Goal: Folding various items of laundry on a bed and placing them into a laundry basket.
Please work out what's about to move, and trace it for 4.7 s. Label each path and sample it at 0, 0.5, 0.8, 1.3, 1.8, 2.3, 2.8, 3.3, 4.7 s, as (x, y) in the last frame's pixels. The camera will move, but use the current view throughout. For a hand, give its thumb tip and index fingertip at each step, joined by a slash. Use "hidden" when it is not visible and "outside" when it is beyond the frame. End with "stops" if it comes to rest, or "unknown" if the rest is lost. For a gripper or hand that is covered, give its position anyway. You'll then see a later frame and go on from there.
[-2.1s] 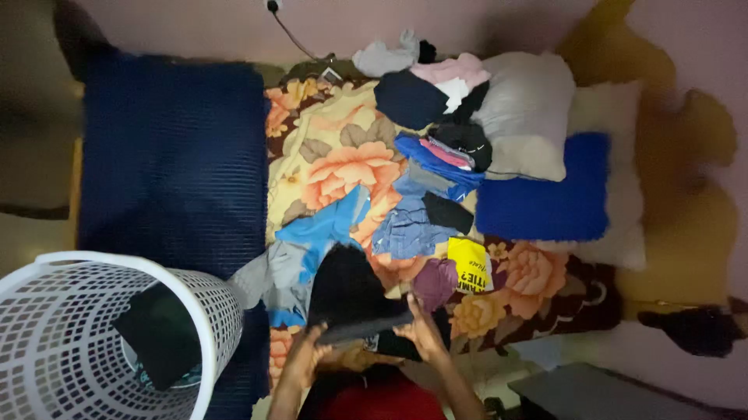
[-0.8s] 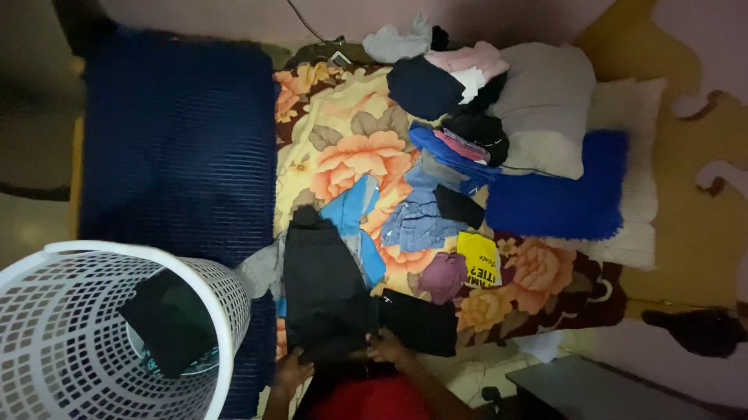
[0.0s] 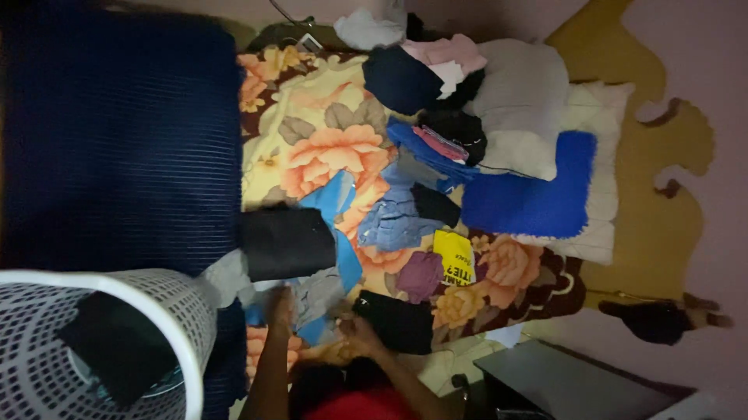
black garment: (288, 243) (279, 243) (293, 269) (311, 374) outside outside (99, 359) stops
left hand: (282, 277)/(290, 284) (270, 259)/(269, 260) (296, 286)/(272, 296) outside/(249, 397) outside outside (134, 415)/(114, 388) (352, 356)/(339, 315) (396, 303)/(379, 281)
right hand: (338, 325)/(334, 324) (369, 333)/(364, 329) (376, 326)/(366, 325) (354, 310)/(347, 294) outside/(272, 359) outside/(141, 377) (261, 398)/(257, 377) (379, 324)/(372, 313) (425, 268)/(423, 262)

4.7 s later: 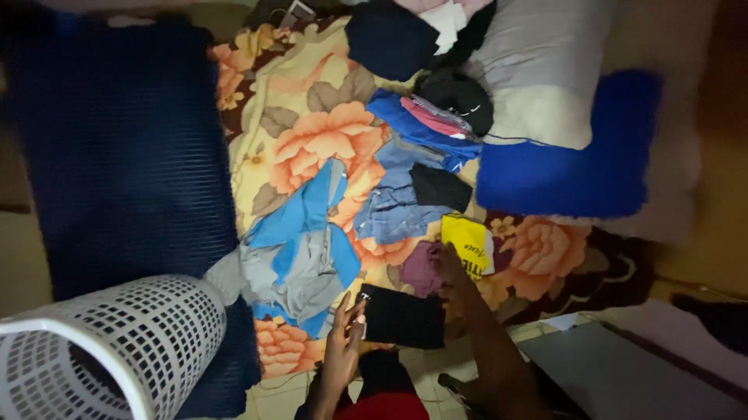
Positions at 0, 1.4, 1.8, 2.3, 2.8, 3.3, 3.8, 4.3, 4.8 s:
pink t-shirt: (424, 268) (261, 328) (235, 351) (171, 306) (240, 299) (266, 337) (268, 320) (329, 377) (267, 352)
left hand: (360, 319)/(349, 293) (212, 349)/(214, 336) (17, 360)/(5, 346) outside outside (185, 286)/(176, 271) (197, 396)/(137, 336) (251, 418)/(261, 396) (140, 402)/(168, 382)
right hand: (433, 260)/(429, 254) (280, 384)/(282, 347) (313, 346)/(319, 321) (349, 279)/(361, 267) (390, 270)/(414, 254) (253, 395)/(269, 330) (307, 296)/(305, 298) (295, 330)/(291, 326) (325, 355)/(340, 338)

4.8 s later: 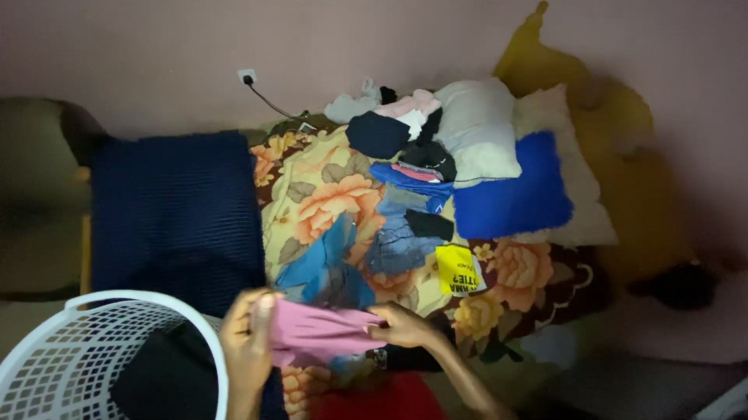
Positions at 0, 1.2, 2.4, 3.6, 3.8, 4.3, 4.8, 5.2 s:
pink t-shirt: (321, 330) (291, 251) (343, 331) (339, 281) (339, 281) (332, 269) (358, 270) (333, 311)
left hand: (269, 300)/(279, 299) (159, 218)/(156, 242) outside (305, 339)/(309, 330) (299, 328)/(300, 314) (290, 303)/(288, 291) (323, 273)/(325, 267) (323, 325)/(329, 313)
right hand: (366, 333)/(374, 325) (402, 182)/(402, 173) (434, 350)/(434, 347) (407, 328)/(407, 322) (406, 322)/(403, 318) (401, 334)/(400, 329) (369, 296)/(379, 271) (338, 329)/(334, 317)

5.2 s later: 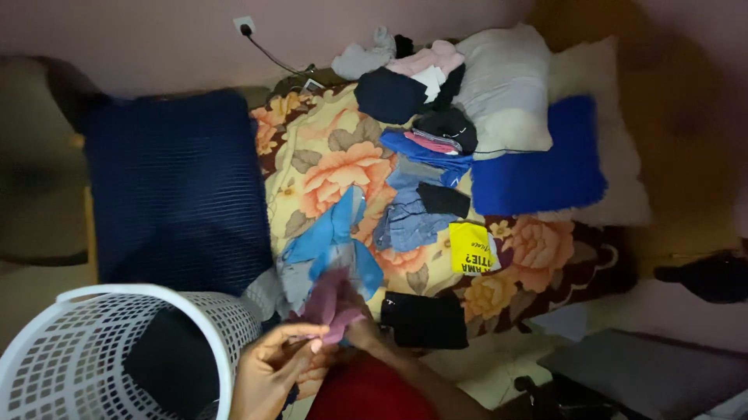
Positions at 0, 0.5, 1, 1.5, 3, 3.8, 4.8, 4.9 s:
pink t-shirt: (330, 309) (301, 336) (314, 296) (333, 296) (267, 313) (279, 316) (253, 300) (262, 283)
left hand: (313, 345)/(321, 330) (258, 376)/(259, 364) (210, 346)/(202, 327) (224, 338)/(225, 325) (171, 333)/(160, 332) (215, 328)/(206, 319) (89, 347)/(76, 349) (92, 327)/(86, 336)
right hand: (337, 322)/(333, 310) (320, 330)/(313, 326) (413, 284)/(400, 273) (419, 261)/(418, 251) (333, 323)/(329, 326) (323, 300)/(318, 288) (376, 232)/(373, 228) (381, 231)/(380, 227)

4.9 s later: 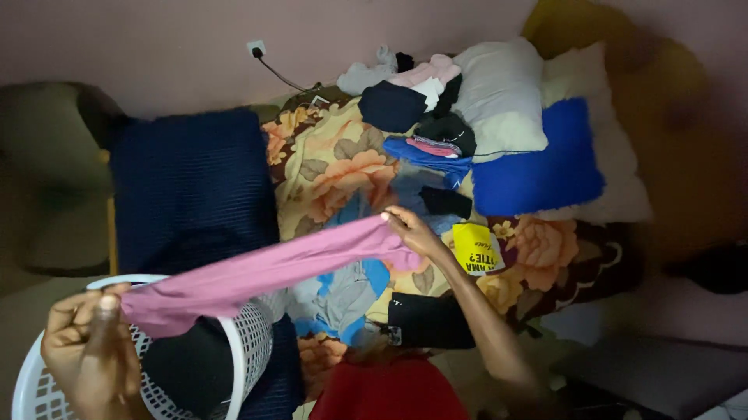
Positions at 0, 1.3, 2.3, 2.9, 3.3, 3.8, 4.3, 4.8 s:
pink t-shirt: (267, 271) (242, 262) (310, 256) (345, 284) (345, 321) (340, 280) (341, 341) (335, 306)
left hand: (111, 299)/(106, 307) (84, 258)/(68, 264) (119, 254)/(106, 249) (324, 274)/(317, 270) (334, 291)/(323, 287) (332, 310)/(326, 301) (314, 338)/(315, 333) (277, 327)/(278, 322)
right hand: (381, 224)/(380, 222) (395, 244)/(397, 236) (475, 209)/(472, 208) (350, 280)/(352, 277) (341, 299)/(345, 296) (341, 318)/(330, 314) (364, 333)/(359, 308) (395, 291)/(394, 285)

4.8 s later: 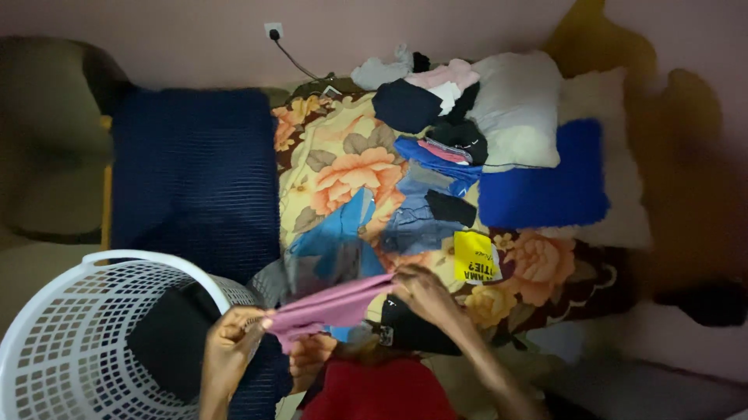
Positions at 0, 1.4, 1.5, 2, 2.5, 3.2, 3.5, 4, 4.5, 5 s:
pink t-shirt: (330, 308) (327, 305) (342, 301) (361, 303) (357, 299) (358, 306) (362, 298) (356, 300) (346, 300) (331, 312)
left hand: (269, 326)/(270, 320) (282, 303)/(287, 291) (294, 316)/(298, 307) (316, 295)/(317, 289) (321, 317)/(326, 305) (307, 297)/(318, 295) (322, 322)/(326, 304) (311, 318)/(316, 300) (319, 301)/(326, 294) (314, 304)/(317, 294)
right hand: (391, 296)/(390, 290) (375, 277)/(375, 273) (377, 277)/(374, 276) (394, 272)/(392, 269) (400, 286)/(404, 254) (399, 301)/(387, 281) (396, 293)/(387, 280) (401, 259)/(396, 258) (355, 306)/(354, 298) (353, 304)/(362, 271)

